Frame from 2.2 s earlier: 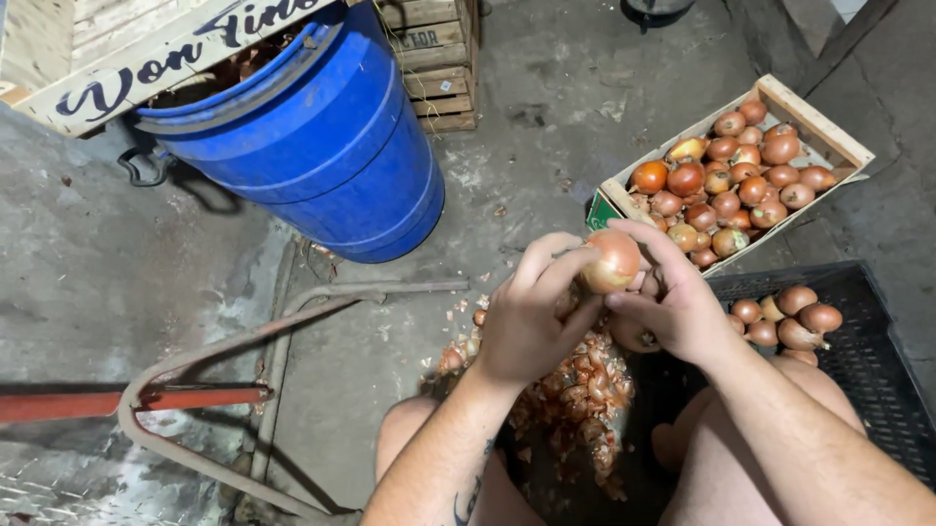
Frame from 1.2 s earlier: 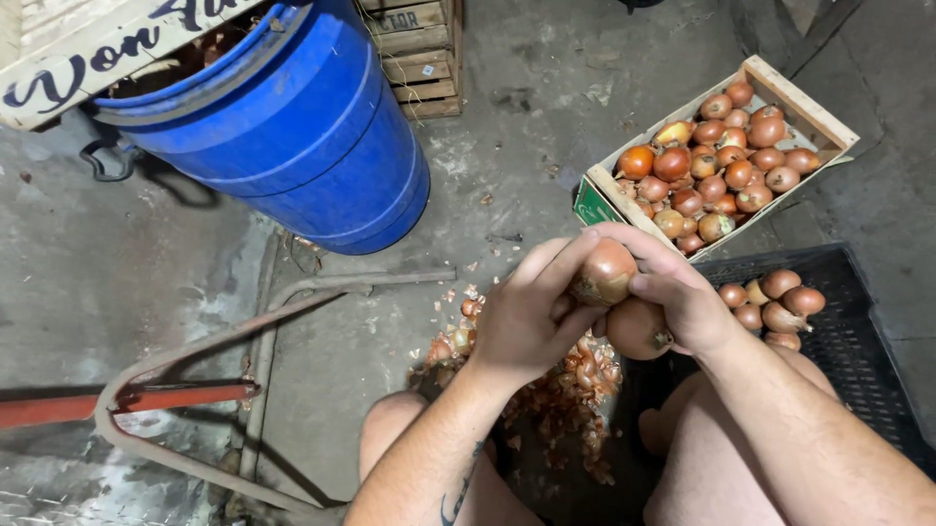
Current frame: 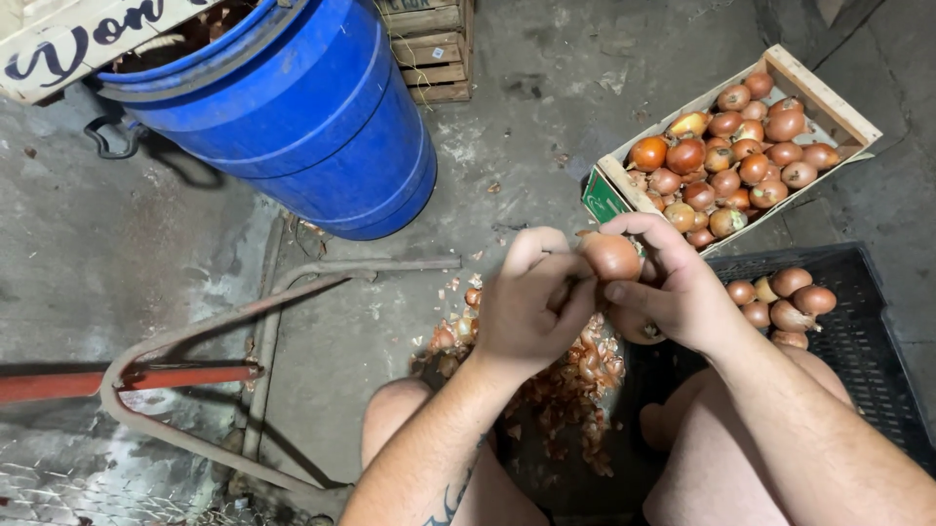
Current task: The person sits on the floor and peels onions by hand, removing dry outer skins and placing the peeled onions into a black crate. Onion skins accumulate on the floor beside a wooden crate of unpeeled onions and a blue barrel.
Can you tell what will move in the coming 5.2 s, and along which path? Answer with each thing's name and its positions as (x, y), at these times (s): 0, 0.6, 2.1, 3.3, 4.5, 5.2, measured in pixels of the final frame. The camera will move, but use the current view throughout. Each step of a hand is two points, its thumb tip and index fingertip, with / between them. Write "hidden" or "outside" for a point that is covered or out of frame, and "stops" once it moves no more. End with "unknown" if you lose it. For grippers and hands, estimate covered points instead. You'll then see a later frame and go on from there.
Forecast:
round brown onion: (638, 323) (643, 318) (641, 303) (647, 293) stops
left hand: (593, 282)/(590, 271) (611, 304)/(597, 220) (582, 277)/(587, 275) (536, 247)/(545, 250) (604, 288)/(598, 225) (582, 286)/(591, 244)
right hand: (608, 287)/(605, 228) (659, 235)/(616, 225) (591, 308)/(598, 231) (600, 308)/(610, 231) (615, 298)/(624, 231) (605, 307)/(604, 247)

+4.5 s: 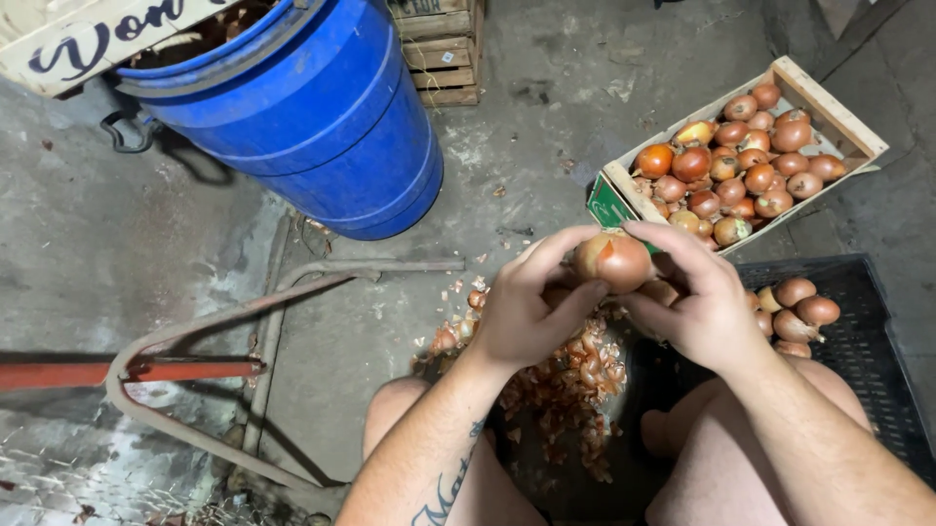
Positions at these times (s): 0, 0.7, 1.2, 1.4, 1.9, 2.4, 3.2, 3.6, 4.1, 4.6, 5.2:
golden onion with a pale patch: (613, 262) (615, 277) (616, 272) (618, 271) (618, 271) (613, 275) (543, 245) (525, 240) (574, 295) (576, 304) (579, 315)
round brown onion: (657, 295) (657, 298) (657, 297) (658, 294) (660, 297) (655, 297) (649, 252) (595, 360) (633, 316) (638, 332) (661, 323)
brown onion with dark marks: (557, 294) hidden hidden hidden hidden hidden (557, 309) (568, 293) (603, 255) (617, 275) (631, 266)
left hand: (610, 287)/(606, 226) (588, 286)/(598, 245) (580, 278)/(591, 251) (595, 281)/(594, 260) (565, 261)/(571, 255) (586, 273)/(596, 238) (543, 239)/(549, 216) (530, 231)/(523, 209) (625, 305)/(604, 214) (634, 323)/(622, 232) (598, 267)/(621, 229)
right hand: (620, 299)/(631, 233) (610, 308)/(611, 248) (615, 305)/(619, 243) (613, 301)/(616, 241) (613, 305)/(626, 236) (609, 309)/(619, 247) (688, 217)/(646, 224) (572, 315)/(566, 267) (634, 234)/(607, 256) (638, 239)/(601, 248) (629, 248)/(603, 234)

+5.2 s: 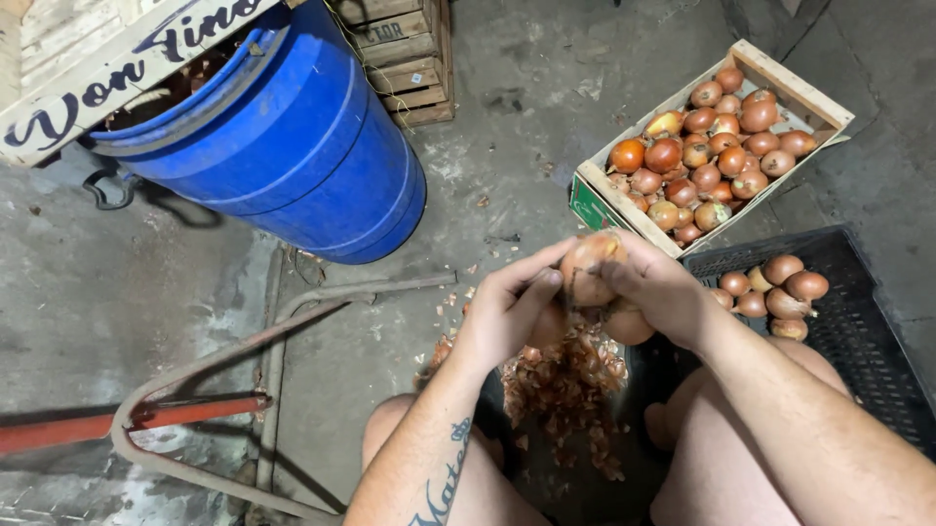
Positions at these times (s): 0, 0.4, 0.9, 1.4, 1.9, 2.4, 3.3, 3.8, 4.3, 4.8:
golden onion with a pale patch: (546, 323) (539, 306) (509, 292) (523, 313) (511, 304) (513, 304) (517, 305) (513, 304) hidden hidden
round brown onion: (629, 321) (625, 327) (624, 336) (628, 348) (620, 318) (625, 297) (623, 290) (625, 292) (618, 296) (656, 241)
brown onion with dark marks: (592, 269) (593, 272) (576, 287) (584, 297) (591, 272) (589, 271) (585, 269) (582, 279) (575, 283) (685, 170)
left hand: (559, 274)/(576, 235) (581, 306)/(579, 237) (543, 270)/(544, 272) (534, 270)/(537, 280) (549, 290)/(551, 265) (537, 275)/(543, 277) (552, 290)/(546, 288) (538, 299)/(540, 302) (524, 288)/(526, 305) (531, 273)/(534, 250)
right hand: (589, 251)/(564, 240) (617, 232)/(567, 254) (596, 291)/(567, 267) (603, 316)/(562, 264) (575, 314)/(575, 238) (570, 306)/(585, 234) (577, 307)/(582, 232) (576, 312)/(575, 249) (569, 317)/(570, 253) (677, 173)/(649, 196)

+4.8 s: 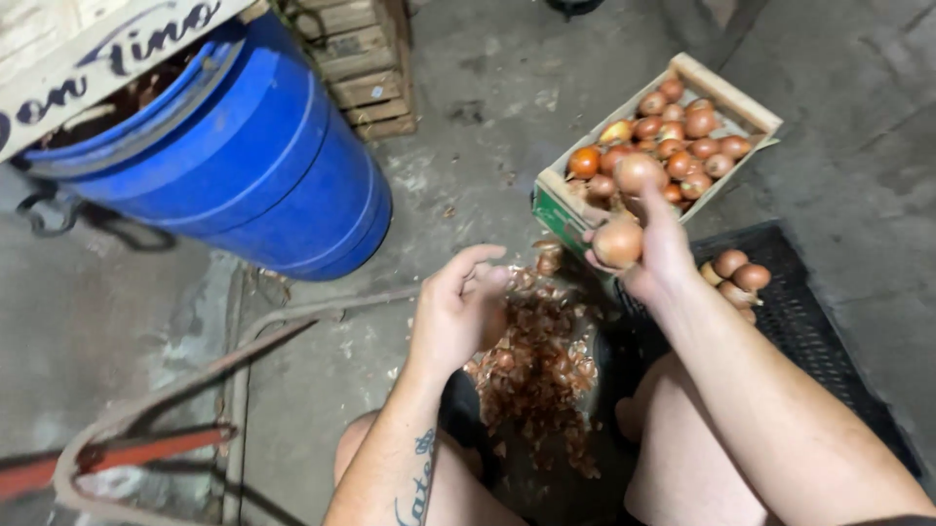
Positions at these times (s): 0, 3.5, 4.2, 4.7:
large onion with a pale stem: hidden (793, 309) (536, 260) (515, 251)
right hand: (632, 178)/(609, 202) (836, 309)/(794, 278) (539, 211)/(512, 211) (538, 259)/(539, 213)

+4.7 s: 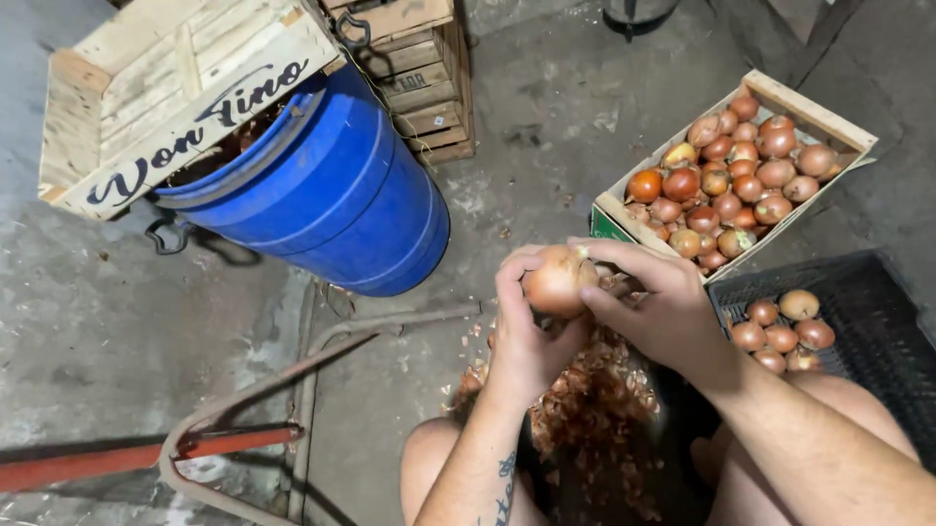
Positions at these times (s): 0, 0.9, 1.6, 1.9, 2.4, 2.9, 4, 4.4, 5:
left hand: (600, 306)/(543, 251) (586, 313)/(544, 274) (562, 311)/(531, 258) (537, 290)/(537, 246) (526, 303)/(549, 262) (519, 287)/(520, 294) (604, 329)/(561, 252) (586, 319)/(547, 252) (555, 311)/(537, 257)
right hand: (581, 292)/(584, 247) (593, 277)/(589, 278) (554, 334)/(541, 247) (562, 331)/(567, 245) (560, 334)/(547, 259) (557, 315)/(576, 234) (598, 279)/(568, 234) (595, 262)/(577, 235) (585, 275)/(587, 270)

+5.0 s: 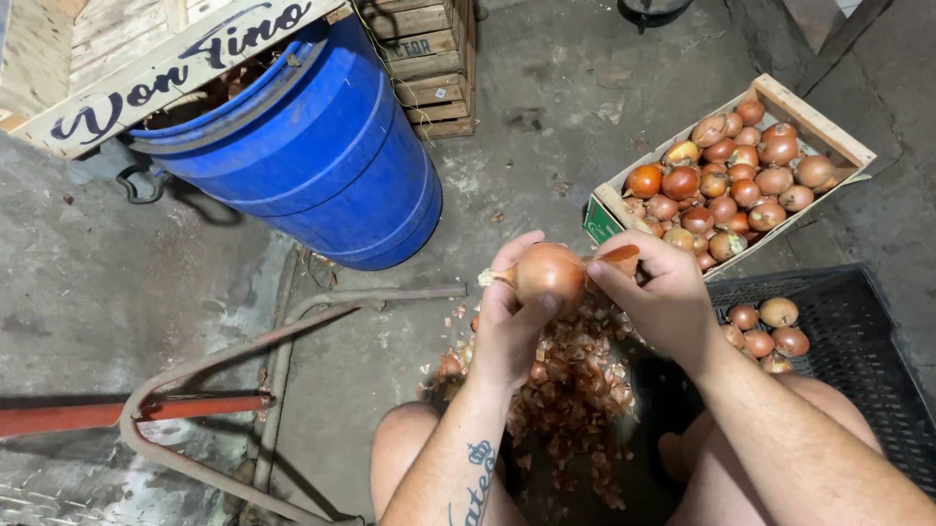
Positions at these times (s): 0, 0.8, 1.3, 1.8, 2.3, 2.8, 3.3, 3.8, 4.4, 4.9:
large onion with a pale stem: (548, 279) (567, 284) (579, 279) (574, 287) (574, 272) (578, 282) (585, 270) (572, 276) (573, 273) (560, 274)
left hand: (558, 298)/(541, 241) (576, 316)/(535, 223) (606, 315)/(566, 237) (598, 327)/(565, 247) (599, 305)/(547, 235) (595, 314)/(564, 248) (572, 315)/(559, 236) (600, 301)/(549, 239) (598, 306)/(556, 240) (586, 301)/(545, 246)
right hand: (589, 264)/(591, 259) (569, 308)/(556, 228) (591, 262)/(566, 233) (605, 248)/(573, 243) (593, 248)/(568, 229) (601, 237)/(573, 243) (599, 236)/(570, 230) (594, 249)/(561, 229) (614, 229)/(584, 231) (587, 262)/(595, 277)

